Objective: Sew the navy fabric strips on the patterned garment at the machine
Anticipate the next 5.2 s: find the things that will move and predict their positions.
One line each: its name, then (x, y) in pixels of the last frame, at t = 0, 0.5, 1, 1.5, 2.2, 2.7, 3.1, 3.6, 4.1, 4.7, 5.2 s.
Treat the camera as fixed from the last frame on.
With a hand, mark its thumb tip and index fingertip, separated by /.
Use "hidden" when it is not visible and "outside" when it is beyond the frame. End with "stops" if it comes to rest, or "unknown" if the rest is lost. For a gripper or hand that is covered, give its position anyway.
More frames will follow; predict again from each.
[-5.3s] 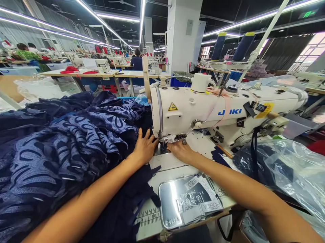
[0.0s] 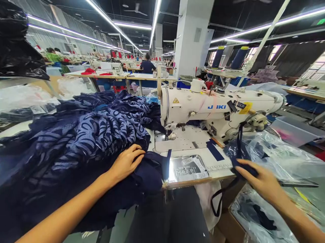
navy garment panel with strap end: (150, 167) (161, 158) (167, 138) (166, 136) (166, 140) (166, 140) (165, 142) (167, 139) (167, 138) (167, 135) (163, 135)
small navy fabric tab: hidden (189, 135) (185, 136) (180, 140) (169, 136) (169, 137) (167, 137) (168, 135) stops
left hand: (143, 155)/(146, 154) (153, 149)/(155, 156) (165, 141)/(168, 138) (168, 140)/(167, 144) (163, 150)/(170, 146) (163, 149)/(168, 148) (163, 149)/(167, 148) (166, 144)/(169, 145) (166, 143)/(169, 143) (165, 142)/(170, 141) (162, 141)/(168, 139)
right hand: (237, 168)/(232, 164) (189, 138)/(187, 134) (182, 138)/(184, 139) (179, 141)/(178, 141) (171, 138)/(171, 140) (171, 138)/(171, 140) (172, 142)/(168, 141) (175, 137)/(168, 137) (176, 137)/(168, 136) (174, 137)/(169, 135) (171, 140)/(167, 140)

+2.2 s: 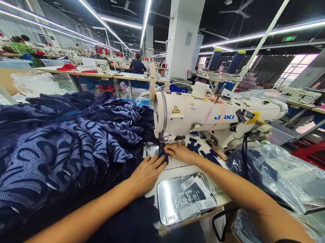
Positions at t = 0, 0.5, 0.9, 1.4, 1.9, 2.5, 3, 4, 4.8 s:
navy garment panel with strap end: (161, 156) (161, 156) (161, 158) (164, 153) (164, 152) (163, 148) (158, 148) (159, 146) (154, 143)
left hand: (158, 170)/(166, 164) (158, 168)/(164, 166) (158, 169)/(164, 166) (162, 162)/(166, 162) (162, 160)/(165, 159) (161, 159)/(166, 156) (157, 157)/(164, 154) (153, 159)/(162, 155) (151, 151)/(159, 148)
right hand: (167, 152)/(167, 155) (167, 152)/(168, 155) (169, 158)/(164, 155) (172, 151)/(164, 150) (173, 151)/(163, 149) (171, 151)/(164, 148) (168, 155)/(163, 155) (167, 157)/(164, 156) (167, 144)/(164, 146)

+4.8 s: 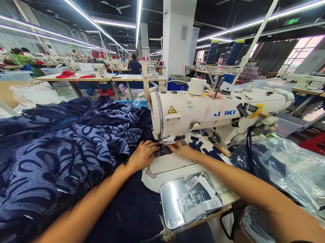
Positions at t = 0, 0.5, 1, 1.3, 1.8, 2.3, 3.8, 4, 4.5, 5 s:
navy garment panel with strap end: (154, 145) (150, 139) (150, 138) (149, 136) (151, 137) (147, 139) hidden hidden hidden hidden
navy garment panel with strap end: hidden hidden hidden (147, 203) (147, 203) (155, 206) (162, 159) (163, 158) (164, 159) (163, 155)
small navy fabric tab: hidden hidden hidden hidden hidden (193, 148) (164, 151) (163, 150) (165, 153) (164, 149)
left hand: (151, 153)/(160, 149) (151, 152)/(157, 146) (151, 149)/(159, 145) (152, 146)/(159, 145) (153, 147)/(159, 144) (138, 198)/(153, 202) (159, 170)/(167, 166) (159, 170)/(166, 166) (159, 170)/(166, 167) (161, 165)/(166, 163)

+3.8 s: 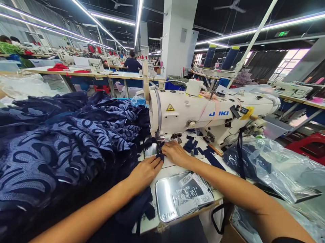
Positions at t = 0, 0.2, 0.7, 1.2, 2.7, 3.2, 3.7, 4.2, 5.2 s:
navy garment panel with strap end: (157, 157) (159, 156) (160, 157) (159, 154) (156, 151) stops
left hand: (155, 167)/(163, 163) (155, 168)/(162, 164) (154, 167)/(161, 165) (157, 163)/(162, 160) (148, 158)/(156, 158) (153, 157)/(159, 153) (148, 158)/(160, 155) (146, 155)/(160, 154) (149, 156)/(161, 155)

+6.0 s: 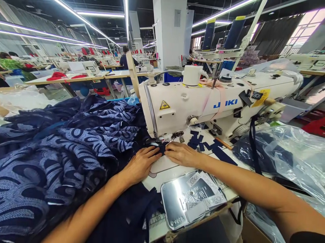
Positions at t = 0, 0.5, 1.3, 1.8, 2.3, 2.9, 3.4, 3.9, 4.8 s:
navy garment panel with strap end: (158, 148) (157, 147) (152, 141) (145, 137) (146, 137) (145, 134) (143, 126) (137, 133) (136, 145)
left hand: (148, 161)/(163, 155) (147, 158)/(161, 153) (151, 151)/(157, 148) (148, 148)/(156, 144) (148, 146)/(155, 144) (149, 143)/(156, 141) (146, 137)/(149, 140) (131, 144)/(135, 144) (134, 150)/(134, 150)
right hand: (168, 156)/(166, 157) (167, 156)/(165, 155) (165, 139)/(164, 141) (168, 145)/(169, 146) (167, 146)/(166, 146) (165, 145)/(164, 144) unknown

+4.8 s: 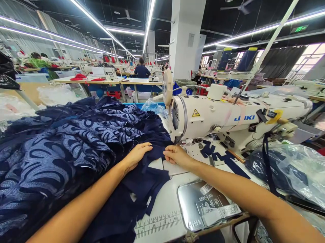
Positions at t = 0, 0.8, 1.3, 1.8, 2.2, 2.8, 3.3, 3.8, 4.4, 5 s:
navy garment panel with strap end: (157, 144) (159, 146) (159, 148) (159, 145) (159, 147) (160, 147) (159, 147) (161, 147) stops
left hand: (155, 149)/(154, 149) (160, 154)/(158, 149) (163, 155)/(160, 148) (157, 152)/(158, 153) (159, 157)/(161, 159) (158, 155)/(162, 157) (161, 148)/(160, 150) (165, 154)/(162, 151) (167, 157)/(163, 151) (166, 154)/(162, 155)
right hand: (162, 153)/(167, 156) (163, 152)/(167, 155) (164, 152)/(167, 156) (164, 146)/(164, 151) (166, 150)/(165, 147) (167, 149)/(166, 146) (162, 152)/(162, 153) (163, 155)/(166, 156) (164, 155)/(167, 158) (166, 152)/(166, 153)

